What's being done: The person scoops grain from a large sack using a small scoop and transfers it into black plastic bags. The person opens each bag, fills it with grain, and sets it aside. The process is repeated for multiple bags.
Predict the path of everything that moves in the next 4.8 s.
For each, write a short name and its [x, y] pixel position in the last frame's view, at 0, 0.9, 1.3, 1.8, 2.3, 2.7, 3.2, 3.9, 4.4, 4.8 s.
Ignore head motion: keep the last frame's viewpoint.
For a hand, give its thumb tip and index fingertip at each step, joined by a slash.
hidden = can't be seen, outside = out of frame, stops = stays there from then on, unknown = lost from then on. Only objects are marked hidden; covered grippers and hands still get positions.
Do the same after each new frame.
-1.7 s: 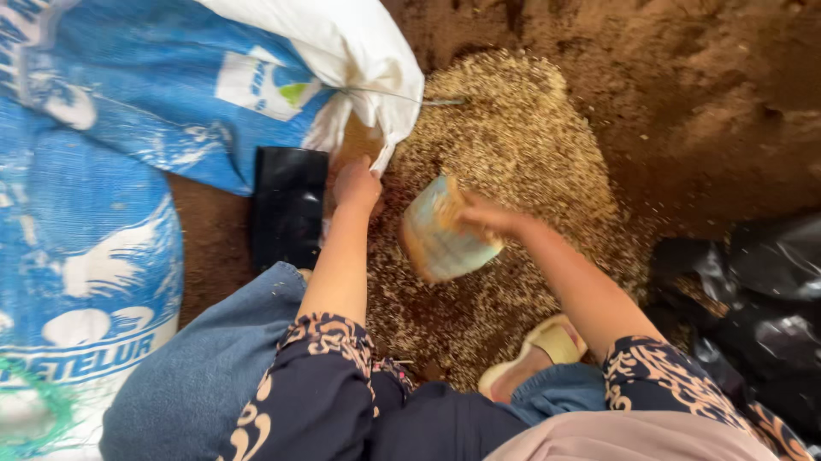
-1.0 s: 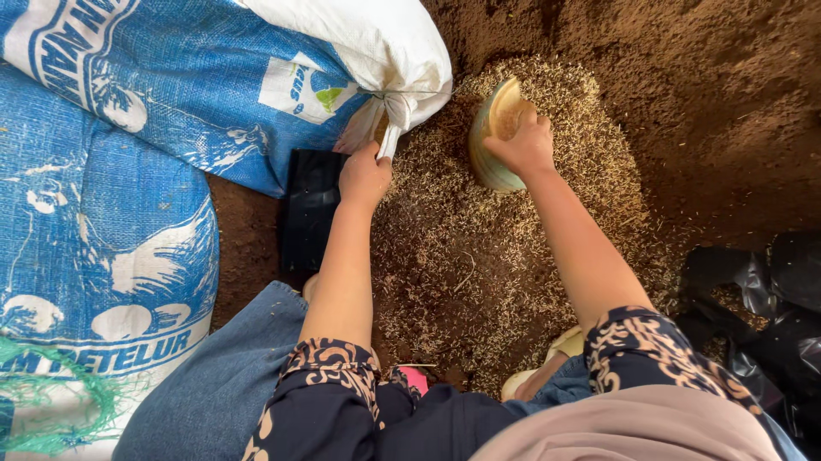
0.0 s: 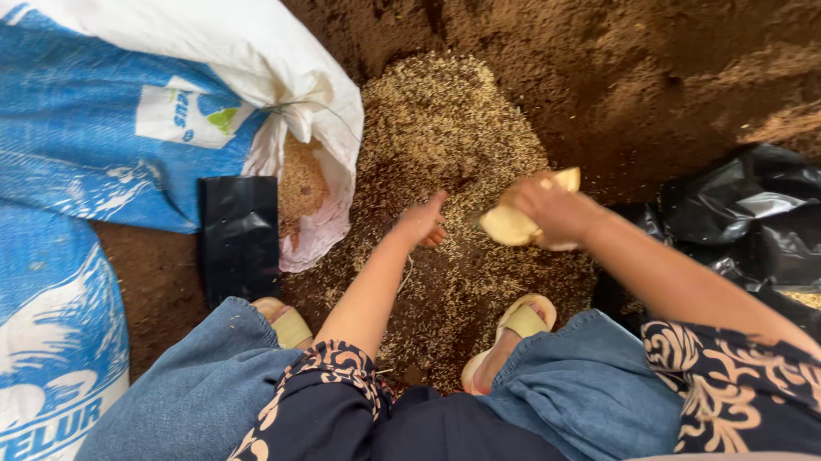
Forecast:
curved tan plastic scoop: [526, 209] [566, 189] [508, 172] [531, 129] [478, 159] [520, 156] [484, 108] [453, 160] [424, 58] [431, 123]
left hand: [443, 199]/[441, 219] [460, 204]/[434, 185] [432, 199]/[399, 180] [423, 200]/[390, 179] [425, 201]/[390, 181] [424, 200]/[386, 179] [427, 197]/[386, 183] stops
right hand: [541, 239]/[495, 195] [559, 189]/[615, 159] [497, 180]/[538, 134] [523, 135]/[554, 77] [477, 170]/[482, 109] [507, 159]/[539, 106] [482, 129]/[492, 61] [466, 172]/[450, 117] [437, 84]/[423, 12] [448, 140]/[414, 90]

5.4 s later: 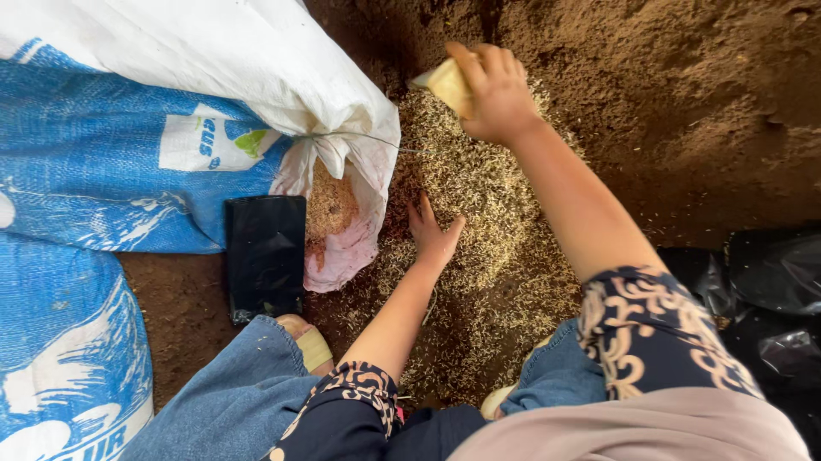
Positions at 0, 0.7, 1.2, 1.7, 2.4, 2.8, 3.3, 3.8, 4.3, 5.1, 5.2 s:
curved tan plastic scoop: [450, 87] [470, 180] [572, 194] [573, 185] [564, 198] [600, 183] stops
stack of flat black plastic bags: [266, 257] [266, 257] [266, 257] [266, 257] [266, 257] [266, 257] [266, 257] [266, 257] [264, 247] [412, 270] [413, 270]
left hand: [464, 217]/[420, 191] [427, 187]/[416, 168] [443, 205]/[413, 192] [474, 233]/[462, 204] [474, 254]/[473, 250] [419, 249]/[412, 228] [324, 242]/[300, 232] [317, 235]/[289, 234] [291, 238]/[284, 230] [427, 246]/[425, 232] [429, 245]/[427, 231]
right hand: [471, 117]/[451, 48] [490, 197]/[457, 148] [563, 199]/[611, 144] [568, 192]/[628, 145] [595, 201]/[599, 183] [532, 230]/[526, 199] [394, 245]/[389, 233] [434, 272]/[429, 264] [403, 321]/[415, 316] [450, 235]/[409, 235] [455, 237]/[413, 235]

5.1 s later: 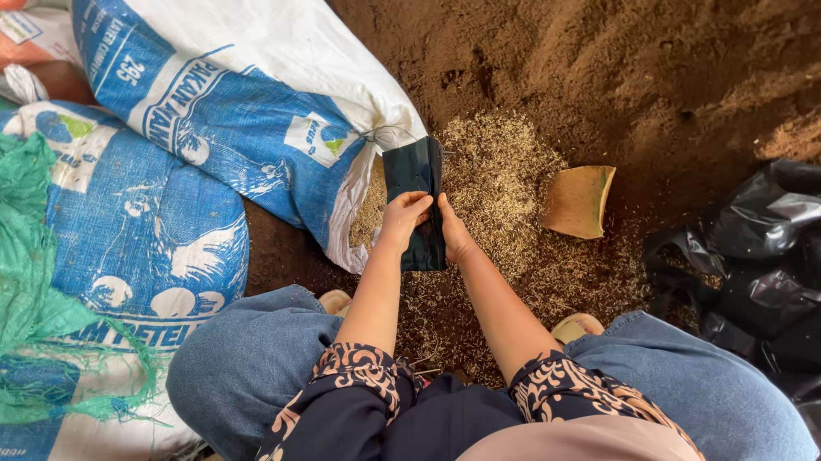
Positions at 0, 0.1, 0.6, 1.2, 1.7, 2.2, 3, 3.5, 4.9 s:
stack of flat black plastic bags: [416, 205] [417, 206] [423, 214] [459, 223] [397, 241] [319, 241] [350, 240] stops
single black plastic bag: hidden hidden [409, 199] [408, 198] [387, 145] [380, 156] [453, 179] [503, 186] [442, 176]
left hand: [427, 199]/[427, 196] [429, 200]/[428, 197] [412, 203]/[412, 202] [371, 186]/[378, 182] [342, 152]/[344, 142] [353, 157]/[354, 150] [428, 168]/[424, 165] [447, 188]/[445, 180] [434, 164]/[435, 168]
right hand: [443, 195]/[418, 204] [446, 195]/[420, 203] [437, 203]/[432, 205] [479, 201]/[474, 216] [419, 218]/[408, 231] [341, 252]/[339, 252] [481, 160]/[480, 163] [537, 168]/[531, 171] [439, 222]/[434, 202]

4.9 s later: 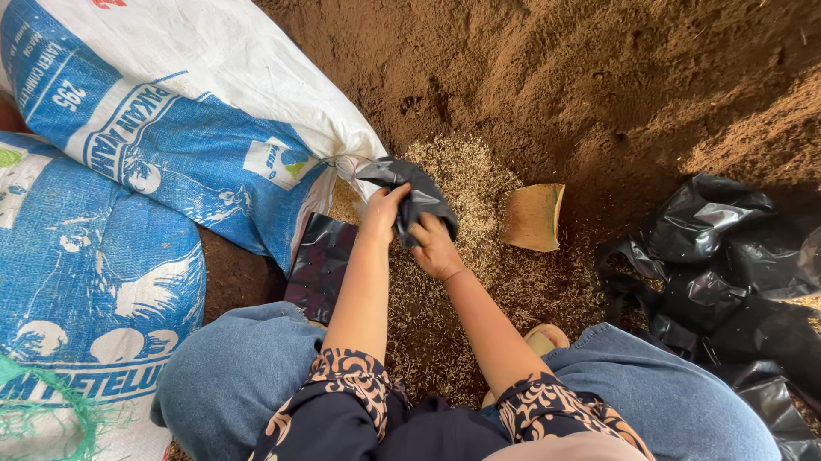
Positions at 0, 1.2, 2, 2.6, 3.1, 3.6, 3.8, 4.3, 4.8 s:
single black plastic bag: [413, 197] [433, 227] [424, 224] [482, 235] [438, 214] [448, 204] [440, 212] [431, 220] [437, 234]
left hand: [404, 185]/[405, 189] [422, 196]/[419, 201] [414, 198]/[412, 210] [451, 263]/[449, 207] [422, 193]/[424, 198] [419, 212]/[393, 189] [418, 205]/[404, 198] [392, 218]/[390, 212] [408, 224]/[405, 217]
right hand: [413, 243]/[406, 223] [440, 202]/[438, 207] [453, 195]/[458, 206] [509, 206]/[510, 214] [465, 187]/[469, 178] [479, 193]/[475, 181] [459, 190]/[461, 179] [481, 229]/[481, 221] [456, 219]/[473, 202]

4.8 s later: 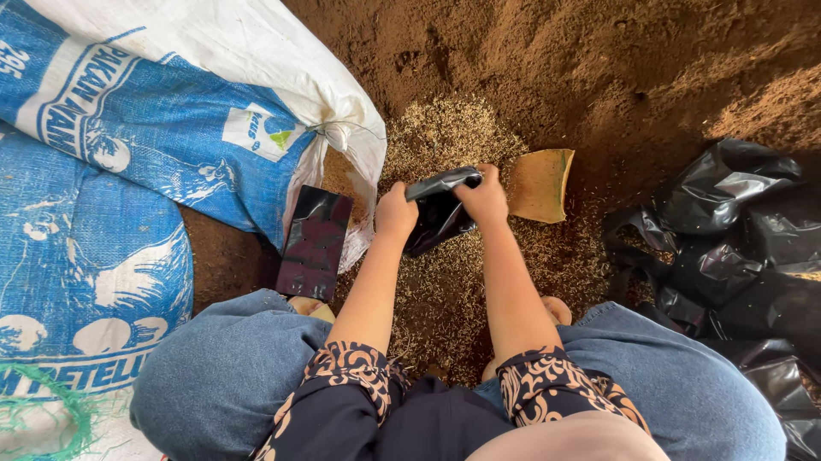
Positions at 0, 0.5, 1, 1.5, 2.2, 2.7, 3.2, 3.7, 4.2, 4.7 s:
single black plastic bag: [440, 209] [444, 218] [415, 218] [435, 220] [426, 218] [413, 182] [430, 136] stops
left hand: [409, 199]/[406, 191] [415, 220]/[416, 217] [378, 195]/[368, 196] [405, 219]/[400, 202] [394, 204]/[392, 194] [382, 185]/[379, 184] [400, 172]/[396, 170] [421, 188]/[414, 178] [425, 192]/[415, 184] [427, 205]/[414, 191]
right hand: [461, 193]/[480, 173] [491, 207]/[485, 197] [433, 214]/[440, 193] [463, 205]/[466, 193] [411, 243]/[411, 209] [484, 167]/[485, 170] [527, 191]/[524, 184] [470, 155]/[467, 133] [462, 185]/[466, 172] [480, 210]/[477, 202]

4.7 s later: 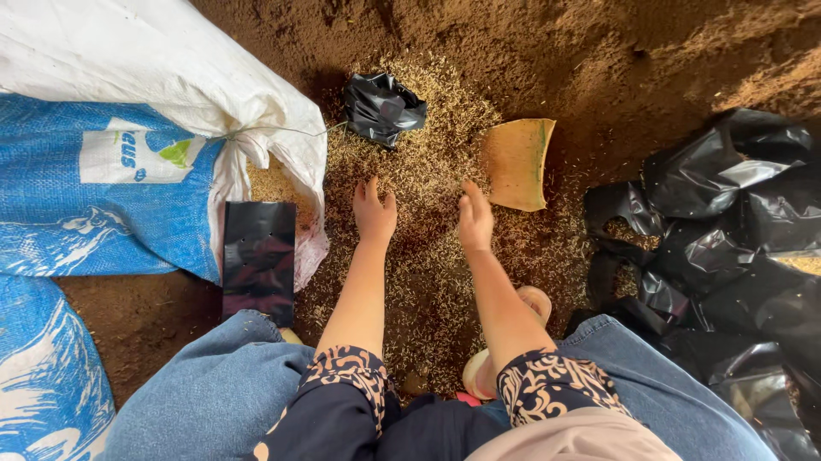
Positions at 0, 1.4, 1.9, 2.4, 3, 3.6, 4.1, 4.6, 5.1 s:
curved tan plastic scoop: [517, 163] [487, 184] [478, 191] [484, 194] [505, 190] [464, 187] [416, 183] [510, 178] [510, 213]
single black plastic bag: [384, 109] [384, 109] [384, 109] [388, 104] [413, 152] [409, 191] [393, 196] stops
left hand: [391, 194]/[374, 176] [386, 186]/[363, 182] [455, 183]/[431, 171] [406, 121]/[393, 90] [388, 172]/[380, 150] [408, 221]/[392, 177] [385, 219]/[359, 194] [381, 213]/[365, 201] [371, 204]/[358, 199]
right hand: [454, 199]/[450, 187] [515, 206]/[521, 163] [486, 200]/[506, 182] [488, 193]/[503, 181] [524, 187]/[524, 185] [493, 184]/[498, 175] [405, 185]/[457, 141] [514, 176]/[560, 164] [441, 177]/[446, 171]

